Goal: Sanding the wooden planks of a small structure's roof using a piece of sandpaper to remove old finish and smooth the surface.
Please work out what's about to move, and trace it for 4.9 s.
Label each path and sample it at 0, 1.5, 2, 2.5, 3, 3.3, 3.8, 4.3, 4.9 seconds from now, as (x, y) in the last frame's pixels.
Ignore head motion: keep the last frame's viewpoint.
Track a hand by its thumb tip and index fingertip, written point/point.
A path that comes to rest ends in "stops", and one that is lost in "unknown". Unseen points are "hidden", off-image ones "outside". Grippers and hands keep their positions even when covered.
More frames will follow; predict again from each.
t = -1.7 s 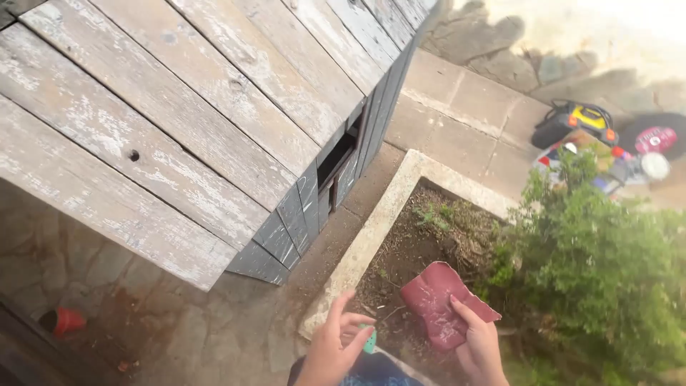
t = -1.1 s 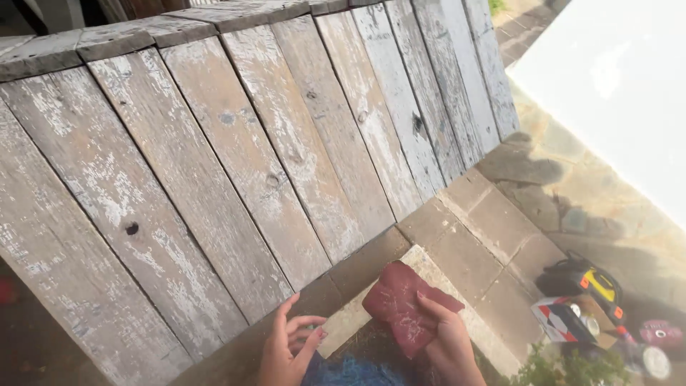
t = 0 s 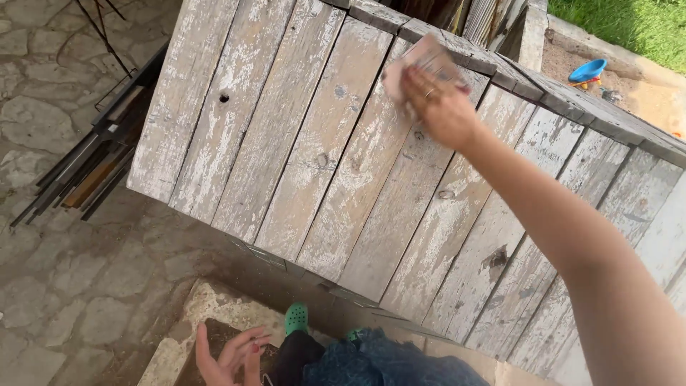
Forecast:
red sandpaper sheet with tan backing: (423, 73) (354, 168) (409, 189) (465, 137) (443, 91) (439, 88) (441, 102) (430, 106) (417, 157)
left hand: (251, 339)/(195, 321) (284, 304)/(252, 276) (267, 308)/(241, 280) (288, 335)/(259, 307) (362, 385)/(323, 369) (366, 382)/(327, 365) (357, 379)/(318, 359) outside/(305, 367) outside/(308, 364)
right hand: (416, 108)/(401, 81) (362, 202)/(332, 183) (406, 215)/(386, 197) (449, 166)/(429, 138) (423, 115)/(440, 76) (420, 114)/(443, 72) (409, 110)/(437, 73) (408, 132)/(411, 94) (401, 189)/(384, 166)

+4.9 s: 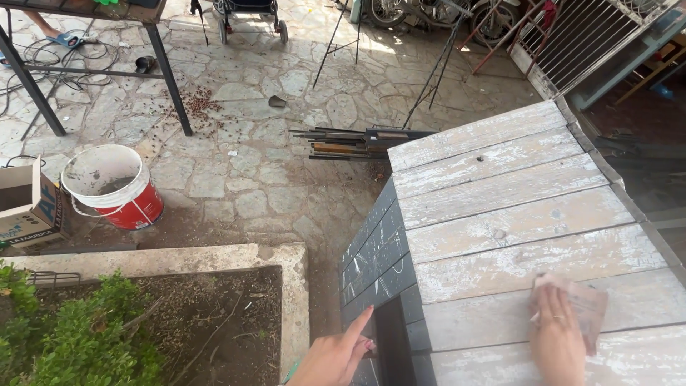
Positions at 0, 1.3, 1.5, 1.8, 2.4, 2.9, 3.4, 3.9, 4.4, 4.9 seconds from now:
red sandpaper sheet with tan backing: (569, 311) (444, 320) (536, 318) (500, 314) (448, 351) (483, 329) (564, 304) (574, 299) (565, 301) (507, 307)
left hand: (367, 346)/(369, 307) (356, 360)/(362, 320) (349, 358)/(355, 317) (350, 361)/(356, 321) (354, 363)/(360, 323) (365, 366)/(373, 327) (356, 371)/(363, 329) (362, 376)/(367, 334) (358, 376)/(365, 334) (364, 380)/(373, 339)
right hand: (528, 320)/(533, 289) (445, 336)/(439, 304) (505, 341)/(502, 295) (489, 345)/(479, 300) (451, 368)/(443, 340) (485, 354)/(475, 316) (545, 334)/(530, 294) (552, 325)/(541, 285) (526, 316)/(524, 289) (494, 332)/(481, 297)

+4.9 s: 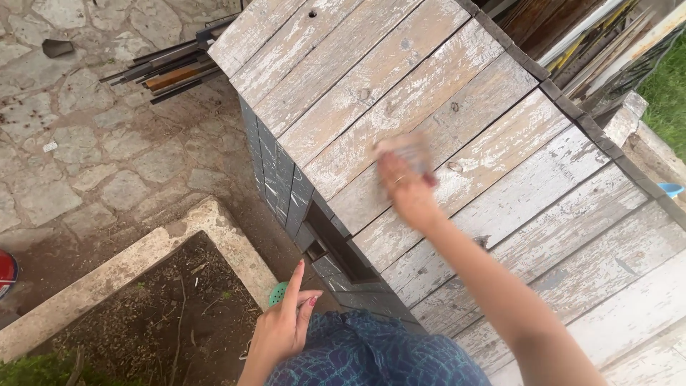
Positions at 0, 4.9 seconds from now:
red sandpaper sheet with tan backing: (404, 163) (496, 94)
right hand: (403, 190)/(381, 167) (469, 113)/(466, 90)

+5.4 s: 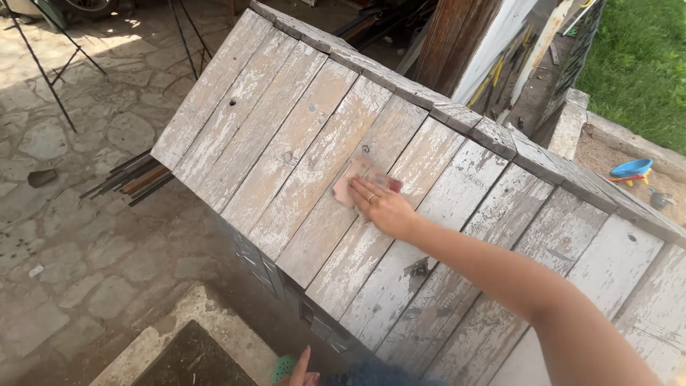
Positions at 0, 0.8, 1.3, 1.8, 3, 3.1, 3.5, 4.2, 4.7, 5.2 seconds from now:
red sandpaper sheet with tan backing: (364, 187) (351, 196) (356, 207) (318, 169) (415, 159) (405, 180) (358, 249) (357, 253) (343, 256) (341, 272)
right hand: (372, 208)/(348, 190) (357, 220)/(329, 205) (382, 198)/(368, 194) (397, 262)/(380, 255) (502, 143)/(520, 139) (501, 144)/(521, 139) (505, 146)/(521, 142) (506, 147)/(520, 143) (501, 144)/(511, 145) (502, 144)/(508, 150)

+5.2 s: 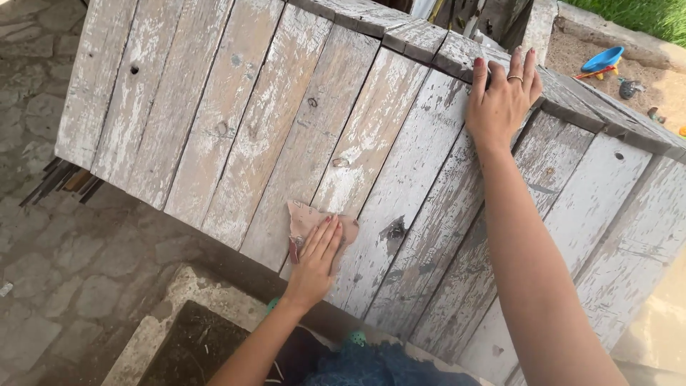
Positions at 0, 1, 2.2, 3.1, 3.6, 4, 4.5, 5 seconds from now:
red sandpaper sheet with tan backing: (320, 236) (330, 178) (299, 234) (306, 261) (320, 234) (322, 258) (325, 240) (330, 218)
left hand: (338, 251)/(342, 226) (379, 204)/(359, 159) (340, 246)/(336, 217) (342, 263)/(335, 238) (359, 236)/(344, 212) (361, 261)/(348, 235) (362, 243)/(348, 216) (362, 226)/(358, 199)

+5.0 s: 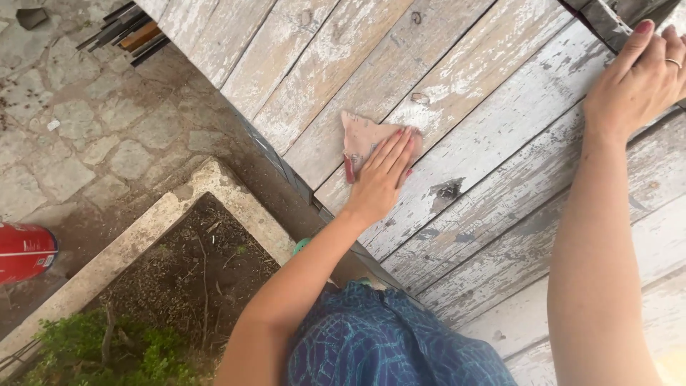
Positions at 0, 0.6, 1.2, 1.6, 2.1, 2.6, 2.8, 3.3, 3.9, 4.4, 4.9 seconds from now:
red sandpaper sheet with tan backing: (379, 148) (360, 167) (420, 93) (453, 78) (479, 38) (473, 0) (462, 67) (459, 23) outside (423, 92) (419, 77)
left hand: (408, 168)/(415, 139) (391, 192)/(394, 161) (457, 121)/(464, 79) (475, 109)/(502, 75) (506, 69)/(530, 42) (503, 21)/outside (478, 104)/(504, 76) (499, 46)/(513, 7) (515, 22)/outside (444, 122)/(470, 97) (433, 114)/(457, 91)
right hand: (651, 28)/(648, 28) (647, 22)/(637, 29) (639, 20)/(634, 28) (634, 18)/(631, 30) (626, 18)/(636, 30) (628, 14)/(637, 27) (631, 15)/(639, 28) stops

